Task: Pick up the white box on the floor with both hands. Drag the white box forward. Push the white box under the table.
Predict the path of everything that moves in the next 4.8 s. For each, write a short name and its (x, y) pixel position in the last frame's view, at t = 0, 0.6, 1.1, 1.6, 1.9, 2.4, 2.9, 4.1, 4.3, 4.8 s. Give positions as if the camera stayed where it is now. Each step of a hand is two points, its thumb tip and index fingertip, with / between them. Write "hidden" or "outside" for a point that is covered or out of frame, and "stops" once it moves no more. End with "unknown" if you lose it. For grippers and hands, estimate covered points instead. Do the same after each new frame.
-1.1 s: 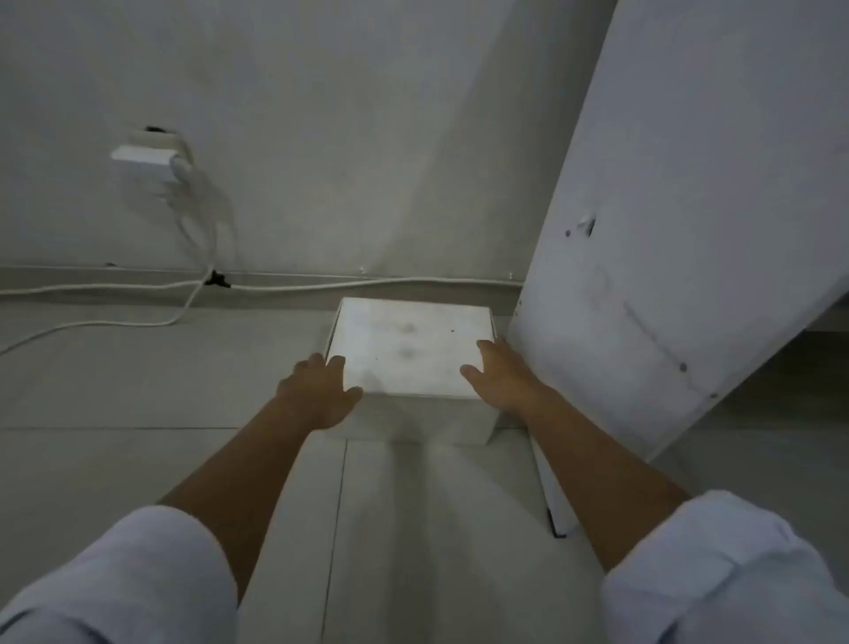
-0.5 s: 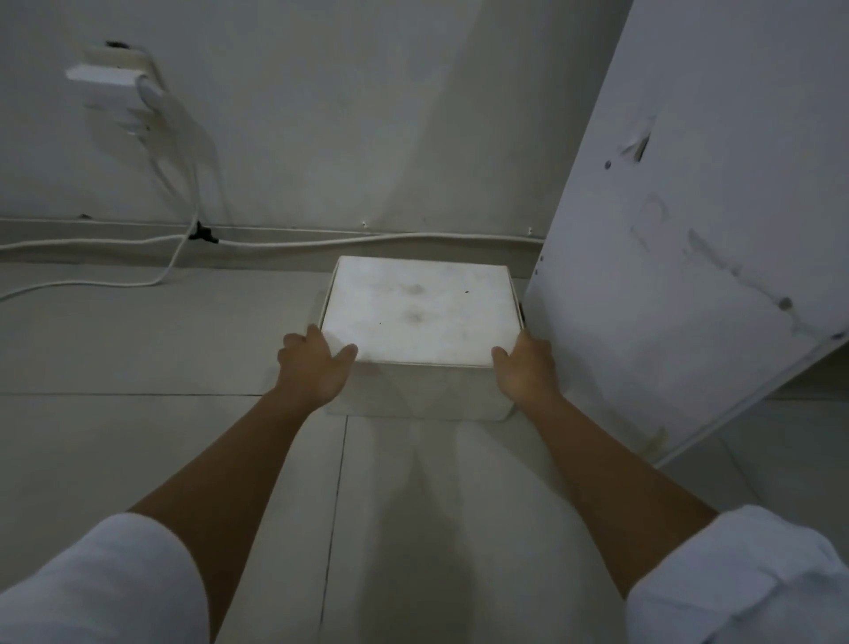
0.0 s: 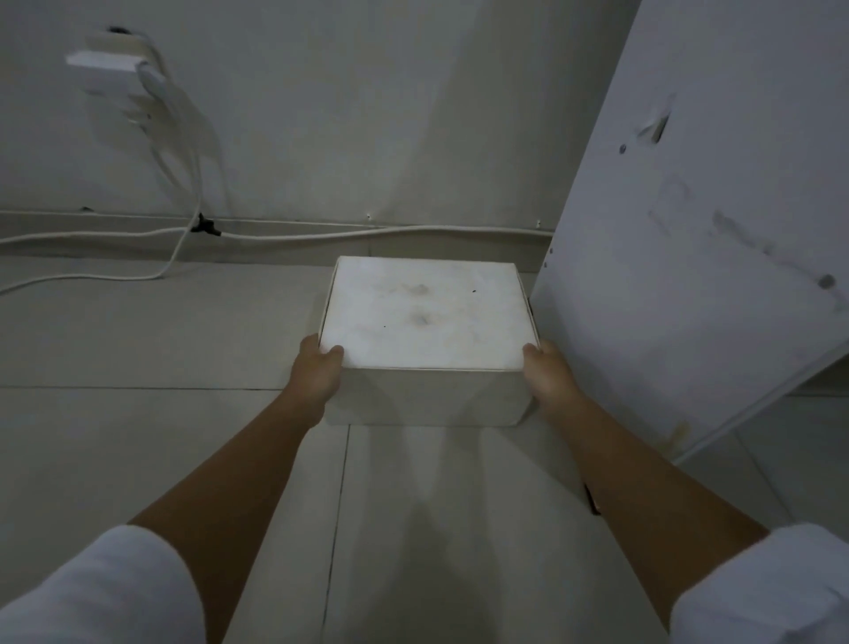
white cardboard box: (426, 339) (396, 400) (399, 478) (497, 607) outside outside outside outside outside outside
left hand: (336, 348)/(324, 342) (263, 394)/(270, 397) (212, 458)/(235, 452) (245, 553)/(273, 534) outside/(317, 641) outside outside (801, 632)/(730, 561) outside/(763, 613) outside
right hand: (529, 351)/(525, 351) (534, 403)/(528, 401) (559, 449)/(593, 443) (685, 608)/(729, 506) outside/(810, 570) outside outside outside outside outside

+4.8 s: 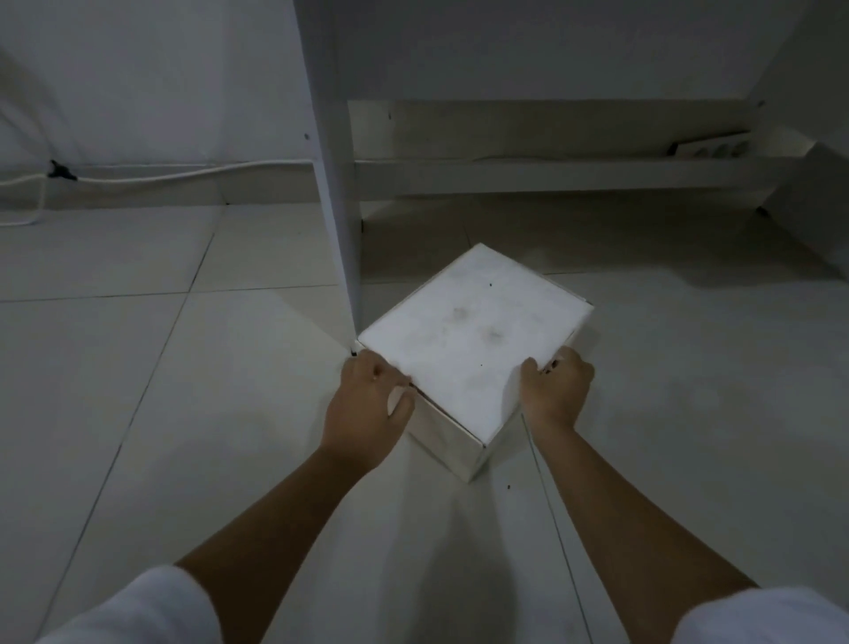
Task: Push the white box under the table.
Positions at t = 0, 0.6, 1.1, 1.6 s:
white cardboard box: (471, 356) (456, 339) (452, 328) (428, 282)
left hand: (412, 392)/(404, 379) (418, 384)/(388, 345) (413, 414)/(400, 371) (414, 341)/(396, 297)
right hand: (528, 363)/(550, 361) (518, 369)/(521, 368) (464, 388)/(514, 350) (447, 324)/(488, 287)

